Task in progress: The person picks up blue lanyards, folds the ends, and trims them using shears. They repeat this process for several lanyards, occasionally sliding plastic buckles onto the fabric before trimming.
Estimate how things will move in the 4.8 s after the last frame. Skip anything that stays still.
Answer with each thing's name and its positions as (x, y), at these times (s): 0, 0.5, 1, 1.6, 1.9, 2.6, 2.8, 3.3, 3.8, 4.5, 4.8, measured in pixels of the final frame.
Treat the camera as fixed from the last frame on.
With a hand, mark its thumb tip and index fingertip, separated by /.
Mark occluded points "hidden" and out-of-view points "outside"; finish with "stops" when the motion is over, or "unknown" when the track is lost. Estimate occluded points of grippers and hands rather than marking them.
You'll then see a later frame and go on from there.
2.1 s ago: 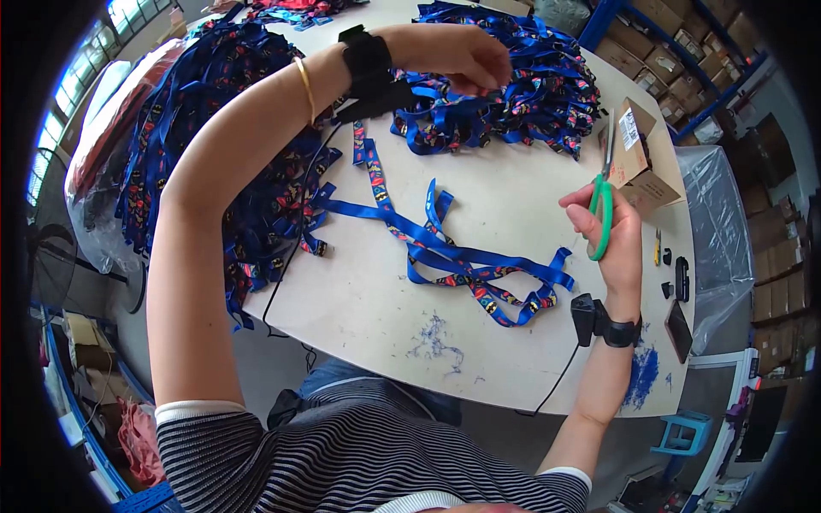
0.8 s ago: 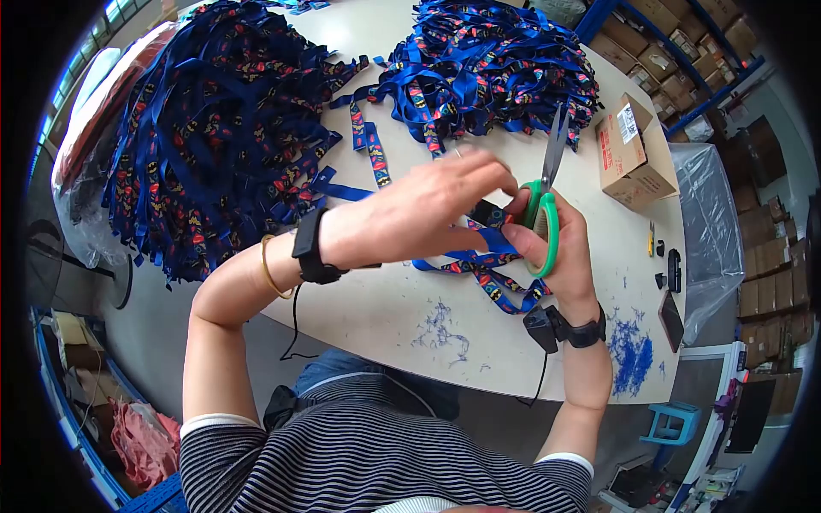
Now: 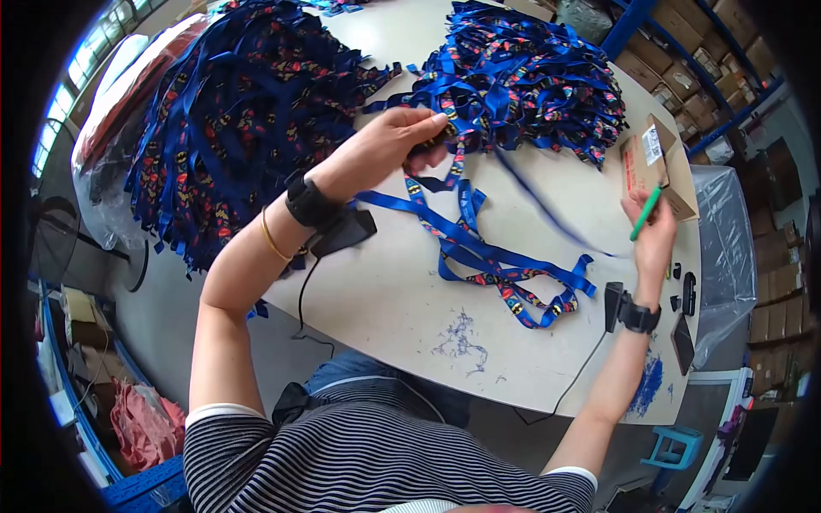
green-handled scissors: (652, 203) (499, 263) (499, 256) (488, 258) (490, 265) (501, 272) (505, 276) (501, 270) (620, 204) (596, 214) (595, 214)
blue printed lanyard: (472, 135) (461, 175) (470, 188) (479, 212) (483, 218) (491, 228) (491, 231) (491, 226) (481, 248) (507, 226) (502, 221)
black plastic buckle: (434, 136) (433, 191) (446, 203) hidden hidden hidden hidden hidden hidden (445, 208) (431, 178)
left hand: (442, 118)/(442, 146) (433, 168)/(451, 185) (442, 185)/(465, 199) (466, 224)/(462, 251) (472, 232)/(466, 261) (475, 242)/(465, 270) (477, 246)/(461, 271) (479, 238)/(477, 259) (468, 259)/(457, 273) (457, 220)/(465, 227) (440, 195)/(448, 180)
right hand: (626, 199)/(637, 195) (564, 301)/(479, 301) (564, 275)/(476, 300) (554, 299)/(457, 283) (558, 313)/(459, 292) (599, 307)/(469, 294) (600, 316)/(476, 311) (579, 307)/(473, 307) (677, 249)/(596, 234) (573, 236)/(581, 225) (562, 238)/(574, 224)

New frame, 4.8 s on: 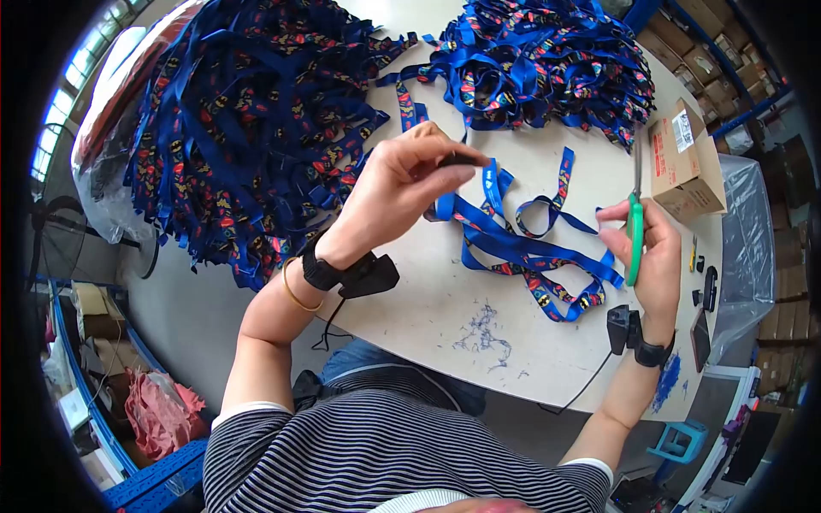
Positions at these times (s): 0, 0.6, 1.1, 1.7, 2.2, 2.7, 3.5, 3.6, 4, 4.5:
green-handled scissors: (636, 208) (606, 217) (537, 271) (526, 257) (523, 254) (522, 262) (527, 265) (527, 264) (526, 260) (536, 263)
blue printed lanyard: (539, 212) (480, 166) (493, 172) (504, 185) (508, 196) (510, 208) (512, 215) (512, 211) (513, 212) (520, 215)
black plastic buckle: (458, 160) (453, 165) (465, 180) (477, 195) hidden hidden hidden hidden hidden hidden
left hand: (468, 180)/(477, 163) (448, 150)/(465, 131) (454, 161)/(473, 162) (469, 180)/(484, 175) (493, 209)/(487, 223) (502, 222)/(488, 248) (501, 232)/(492, 256) (500, 226)/(492, 253) (505, 224)/(493, 254) (514, 232)/(504, 265)
right hand: (600, 232)/(613, 217) (570, 255)/(583, 231) (604, 324)/(508, 307) (602, 298)/(503, 304) (587, 309)/(496, 291) (590, 309)/(488, 290) (607, 306)/(498, 302) (607, 305)/(500, 304) (609, 301)/(482, 289) (648, 296)/(508, 308)

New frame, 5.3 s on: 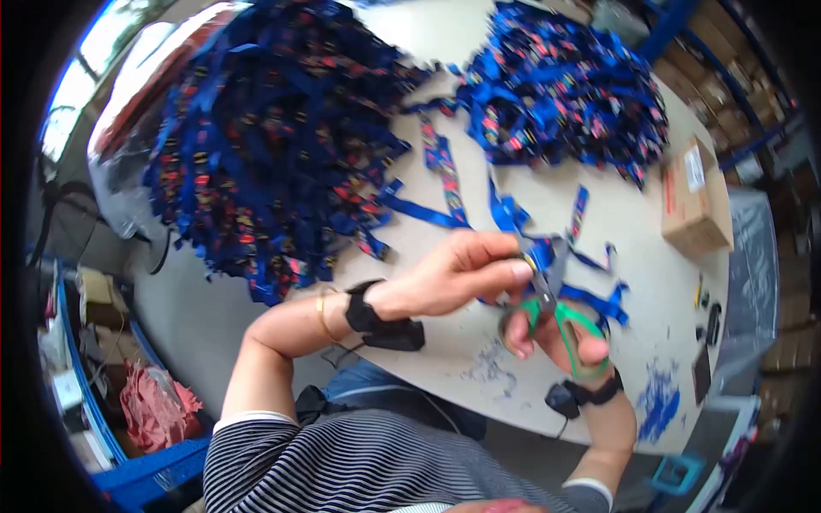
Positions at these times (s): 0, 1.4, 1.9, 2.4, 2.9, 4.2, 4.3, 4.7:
green-handled scissors: (548, 299) (554, 326) (631, 274) (550, 271) (703, 247) hidden hidden hidden
blue printed lanyard: (539, 254) (543, 288) (523, 300) (519, 305) (582, 251) (572, 237) (586, 237) (573, 228)
black plastic buckle: hidden (519, 287) (502, 295) (506, 295) (499, 216) hidden hidden hidden
left hand: (525, 268)/(521, 287) (531, 303)/(513, 316) (514, 327)/(483, 321) (518, 325)/(496, 321) (495, 216)/(501, 233) (557, 215)/(565, 214) (587, 212)/(591, 206) (588, 220)/(589, 209)
right hand: (612, 352)/(514, 335) (643, 362)/(522, 361) (594, 317)/(589, 286) (525, 320)/(528, 296) (668, 264)/(678, 255) (788, 373)/(785, 344) (787, 377)/(783, 344) (782, 376)/(778, 344)

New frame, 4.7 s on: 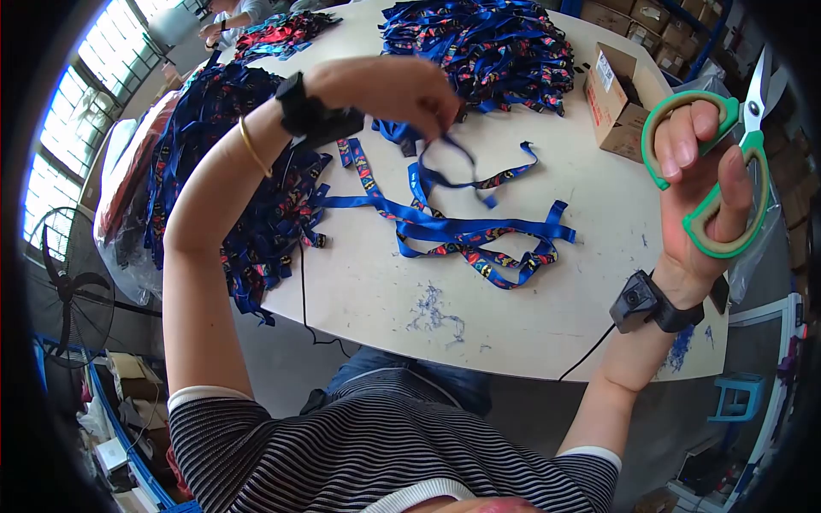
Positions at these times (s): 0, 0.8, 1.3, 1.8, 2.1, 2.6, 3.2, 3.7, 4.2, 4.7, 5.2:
green-handled scissors: (748, 118) (667, 79) (655, 77) (494, 110) (464, 141) (462, 154) (448, 150) (405, 202) (412, 199) (396, 205) (402, 211)
blue printed lanyard: (449, 160) (481, 173) stops
blue printed lanyard: hidden (440, 110) (413, 75) (430, 137) (416, 193) (421, 200) (376, 167) (363, 154) (372, 161) (379, 171) (376, 171)
left hand: (432, 141)/(437, 134) (438, 114)/(434, 102) (415, 50)/(399, 49) (404, 124)/(413, 131) (387, 209)/(390, 196) (396, 206)/(402, 218) (363, 166)/(381, 173) (347, 157)/(365, 158) (360, 168)/(379, 166) (374, 180)/(377, 203) (370, 180)/(378, 209)
right hand: (739, 164)/(696, 127) (651, 128)/(619, 110) (637, 123)/(608, 109) (475, 158)/(470, 146) (449, 189)/(451, 175) (450, 198)/(452, 182) (470, 163)/(446, 192) (434, 189)/(418, 253) (455, 186)/(416, 254) (428, 209)/(395, 242) (441, 213)/(399, 256)

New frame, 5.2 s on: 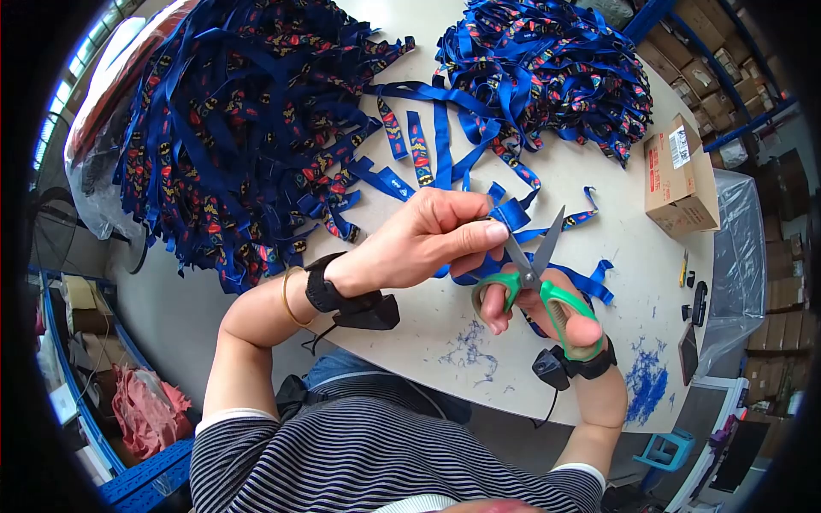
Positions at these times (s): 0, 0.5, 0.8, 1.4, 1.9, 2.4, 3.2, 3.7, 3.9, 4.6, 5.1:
green-handled scissors: (530, 278) (528, 272) (528, 280) (640, 231) (581, 245) (596, 214) (530, 275) (518, 270) (516, 268) (524, 266) (526, 267)
blue printed lanyard: (511, 214) (506, 208) (513, 222) (527, 270) (533, 272) (524, 256) (492, 175) (494, 179) (496, 182) (508, 191) (515, 210)
left hand: (505, 226)/(492, 259) (501, 218)/(491, 251) (509, 239)/(483, 264) (522, 290)/(503, 300) (506, 270)/(511, 274) (505, 266)/(499, 267) (454, 160)/(477, 156) (457, 163)/(479, 162) (457, 166)/(479, 164) (486, 200)/(491, 212) (498, 223)/(492, 245)
right hand: (608, 330)/(490, 313) (607, 321)/(491, 309) (618, 326)/(497, 317) (609, 276)/(608, 252) (560, 281)/(565, 265) (588, 237)/(598, 226) (585, 339)/(500, 307) (582, 318)/(495, 314) (576, 315)/(492, 309) (596, 323)/(492, 305) (598, 322)/(494, 304)

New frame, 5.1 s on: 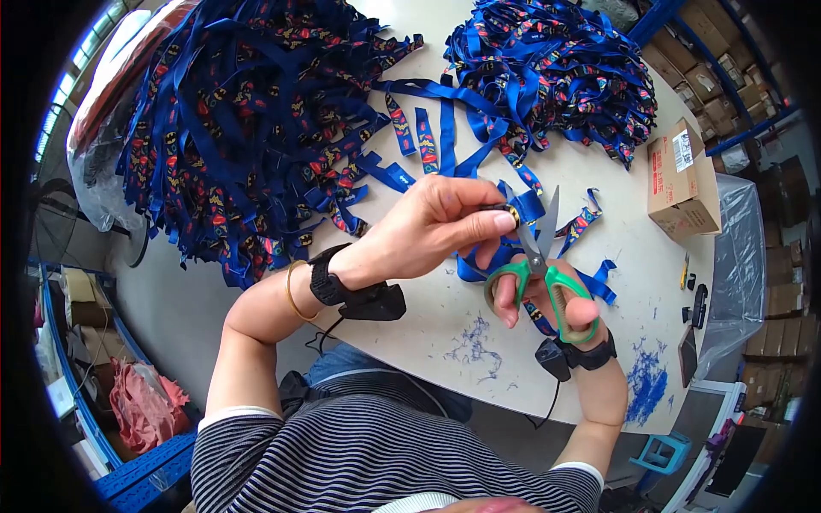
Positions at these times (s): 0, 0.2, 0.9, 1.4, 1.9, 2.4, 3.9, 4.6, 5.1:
green-handled scissors: (536, 263) (531, 260) (533, 284) (536, 271) (551, 280) (539, 287) (551, 316) (703, 305) (643, 236)
blue printed lanyard: (526, 206) (521, 203) (523, 224) (525, 222) (540, 225) (539, 236) (546, 264) (469, 237) (507, 227)
left hand: (510, 218)/(503, 240) (512, 209)/(509, 223) (514, 241)/(494, 257) (519, 236)/(497, 256) (531, 235)/(511, 257) (527, 246)/(519, 261) (546, 286)/(520, 306) (469, 244)/(432, 268) (486, 223)/(485, 235)
right hand: (607, 317)/(503, 299) (598, 312)/(497, 299) (609, 341)/(496, 305) (619, 328)/(498, 301) (629, 340)/(517, 310) (514, 356)/(496, 293) (646, 380)/(505, 343) (729, 359)/(669, 311) (635, 253)/(651, 254)

